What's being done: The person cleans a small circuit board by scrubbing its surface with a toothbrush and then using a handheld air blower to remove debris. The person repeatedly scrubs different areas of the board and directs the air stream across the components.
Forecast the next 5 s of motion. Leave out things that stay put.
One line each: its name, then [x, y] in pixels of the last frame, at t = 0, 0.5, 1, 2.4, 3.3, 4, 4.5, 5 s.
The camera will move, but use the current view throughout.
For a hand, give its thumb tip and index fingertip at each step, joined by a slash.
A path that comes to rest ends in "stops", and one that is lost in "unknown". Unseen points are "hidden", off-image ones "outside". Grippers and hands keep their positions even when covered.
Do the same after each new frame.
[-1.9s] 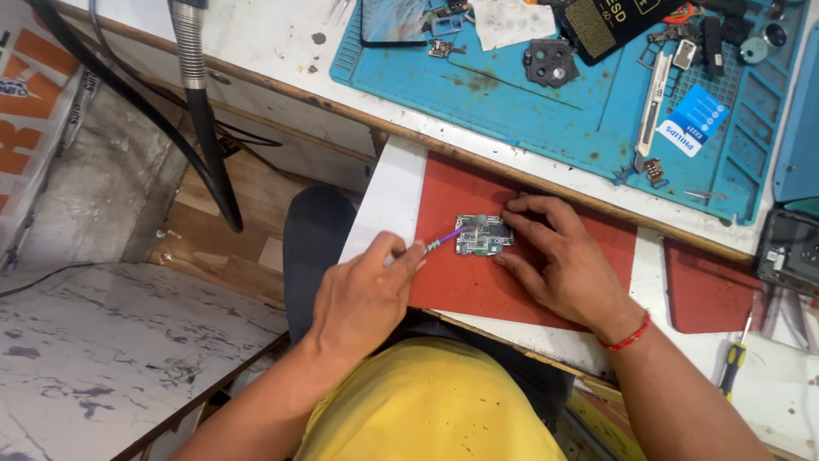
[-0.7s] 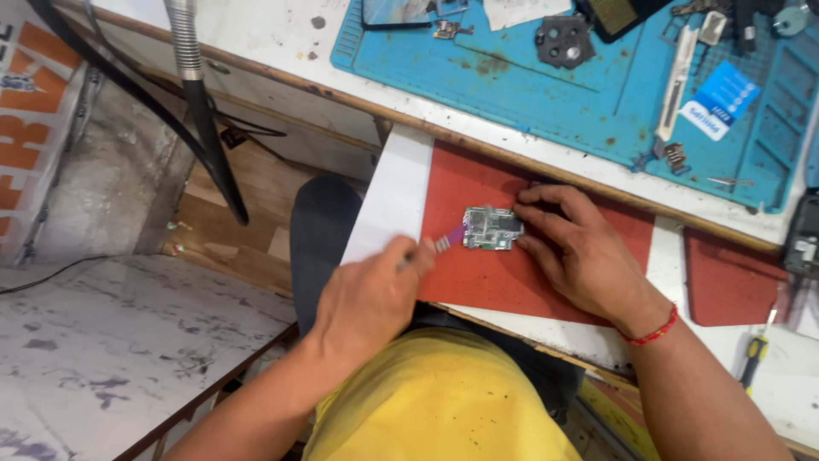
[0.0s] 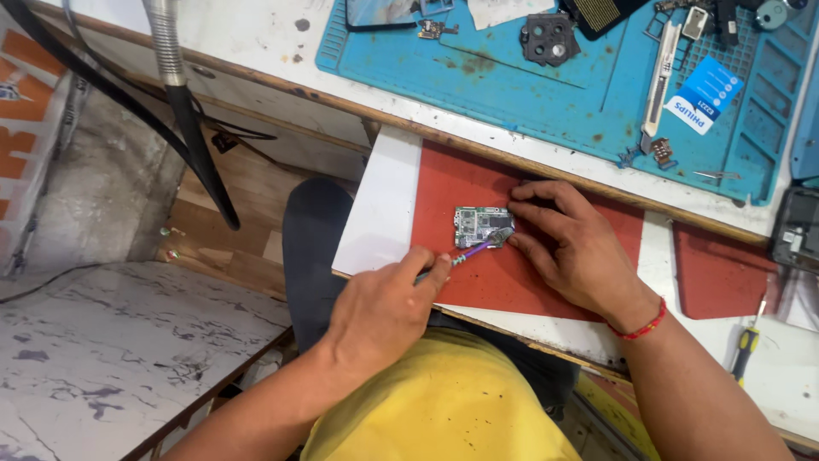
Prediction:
purple toothbrush: [463, 256] [460, 246] [451, 233] [428, 245] [418, 236] [439, 264] [435, 261] [430, 257]
small green circuit board: [482, 227] [484, 225] [486, 232] [468, 240] [477, 226] [471, 228] stops
left hand: [432, 268]/[438, 254] [428, 265]/[440, 249] [427, 238]/[436, 230] [408, 291]/[414, 257] [398, 274]/[406, 246] [405, 288]/[421, 255] [405, 290]/[417, 260] [410, 292]/[416, 260]
right hand: [516, 242]/[511, 205] [516, 242]/[512, 206] [517, 243]/[514, 207] [482, 272]/[497, 214] [506, 247]/[498, 211] [499, 247]/[499, 213] stops

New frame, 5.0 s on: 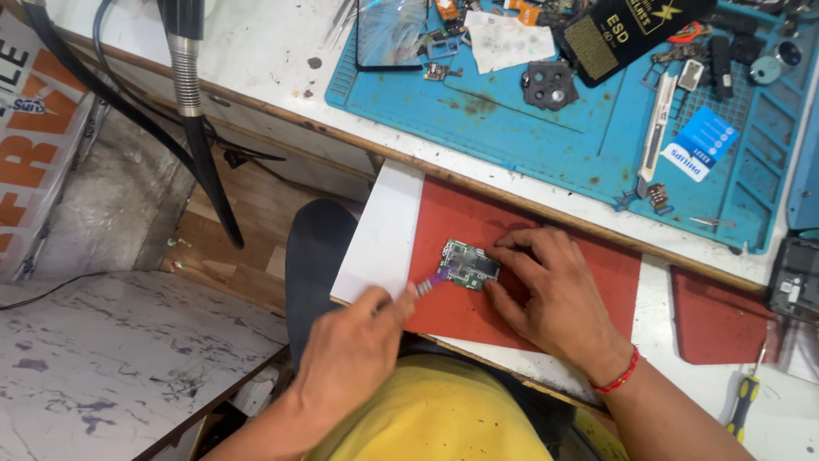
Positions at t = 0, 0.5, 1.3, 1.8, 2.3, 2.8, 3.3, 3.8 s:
purple toothbrush: [426, 284] [439, 286] [419, 278] [416, 276] [419, 272] [415, 275] [541, 284] [514, 282]
small green circuit board: [468, 265] [472, 272] [472, 272] [467, 274] [465, 268] [466, 265] [475, 264] [485, 256]
left hand: [405, 318]/[412, 287] [418, 313]/[427, 287] [399, 317]/[411, 289] [392, 319]/[407, 286] [395, 318]/[411, 289] [396, 307]/[402, 281] [458, 319]/[455, 281] [481, 293]/[463, 243]
right hand: [492, 284]/[492, 250] [588, 368]/[598, 328] [510, 325]/[515, 272] [478, 303]/[485, 255] [478, 291]/[490, 251] [482, 289]/[495, 247] [558, 307]/[519, 288] [525, 329]/[525, 279]

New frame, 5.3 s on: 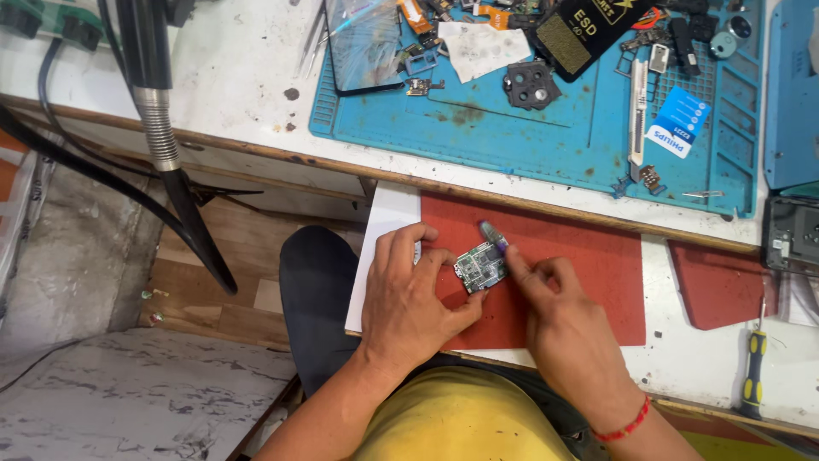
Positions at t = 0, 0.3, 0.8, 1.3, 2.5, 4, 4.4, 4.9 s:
purple toothbrush: [502, 245] [490, 270] [508, 255] [498, 268] [476, 257] [491, 276] [495, 265] [495, 261]
left hand: [474, 298]/[450, 265] [476, 292]/[449, 258] [474, 298]/[453, 262] [479, 296]/[455, 262] [481, 297]/[452, 247] [476, 291]/[456, 255] stops
right hand: [540, 305]/[511, 250] [534, 323]/[498, 269] [547, 311]/[519, 258] [548, 325]/[511, 271] [532, 312]/[489, 260] [544, 339]/[502, 275] [540, 330]/[505, 266] [542, 319]/[506, 256]

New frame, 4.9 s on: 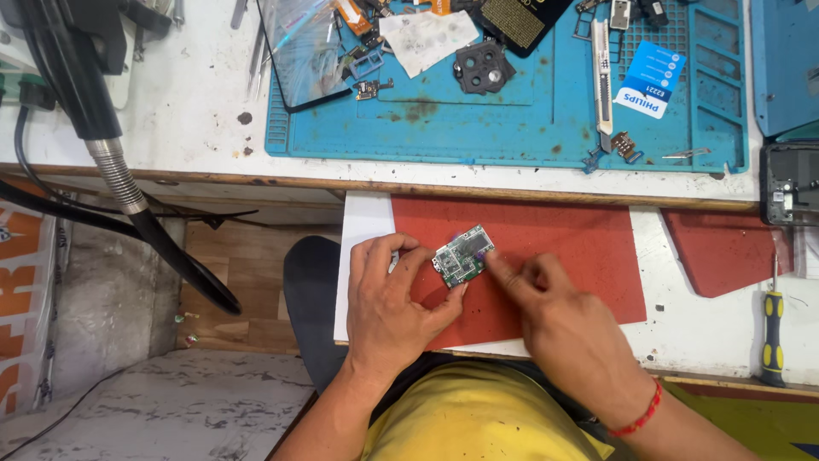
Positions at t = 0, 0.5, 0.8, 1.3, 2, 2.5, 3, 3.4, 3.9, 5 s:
purple toothbrush: [481, 255] [496, 255] [489, 250] [474, 261] [484, 268] [490, 261] [487, 252] [491, 248] [484, 261] [509, 241]
right hand: [538, 311]/[491, 249] [548, 310]/[504, 248] [545, 303]/[497, 245] [535, 309]/[483, 256] [534, 327]/[491, 263] [541, 310]/[498, 255] [536, 298]/[499, 250] [540, 297]/[503, 247] [537, 312]/[493, 255] [557, 297]/[520, 241]

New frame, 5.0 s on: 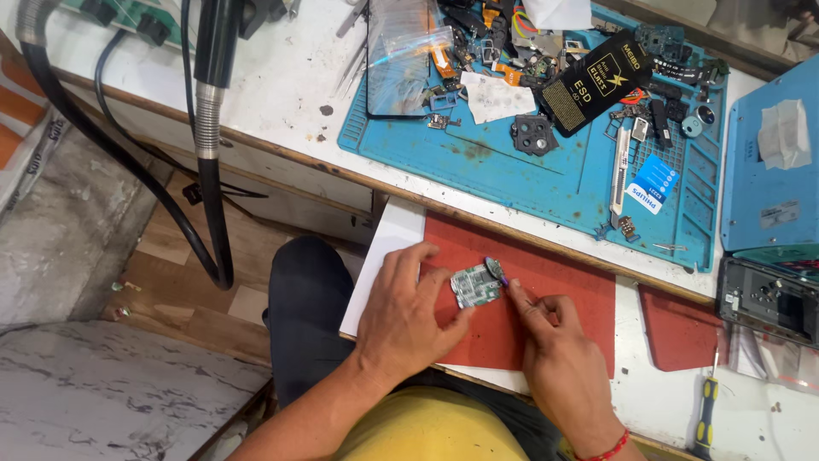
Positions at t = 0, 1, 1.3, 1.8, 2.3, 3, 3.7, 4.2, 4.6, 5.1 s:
purple toothbrush: [504, 279] [488, 294] [503, 271] [489, 285] [462, 295] [486, 283] [475, 296] stops
right hand: [536, 336]/[514, 281] [529, 349]/[498, 295] [536, 329]/[513, 275] [528, 343]/[497, 288] [512, 359]/[472, 294] [524, 337]/[498, 285] [513, 357]/[483, 297] [518, 350]/[495, 295] [517, 352]/[488, 291] [521, 357]/[491, 296]

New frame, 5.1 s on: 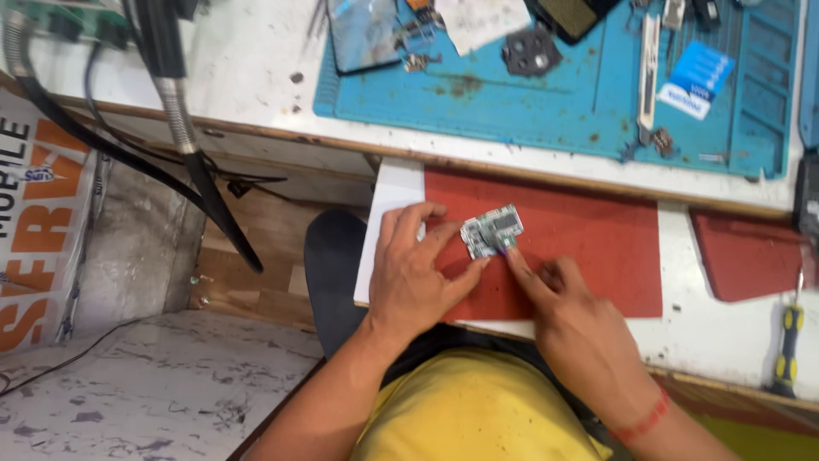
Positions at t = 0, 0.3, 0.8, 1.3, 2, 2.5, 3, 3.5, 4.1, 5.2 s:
purple toothbrush: [502, 247] [490, 254] [505, 241] [515, 219] [501, 244] [515, 250] [520, 227] [506, 236] [525, 224] [519, 250]
right hand: [554, 310]/[514, 248] [544, 304]/[500, 253] [559, 296]/[517, 237] [555, 273]/[524, 221] [545, 304]/[509, 241] [564, 304]/[526, 242] [563, 279]/[533, 224] [555, 290]/[516, 237] [563, 274]/[534, 221] [558, 302]/[524, 244]

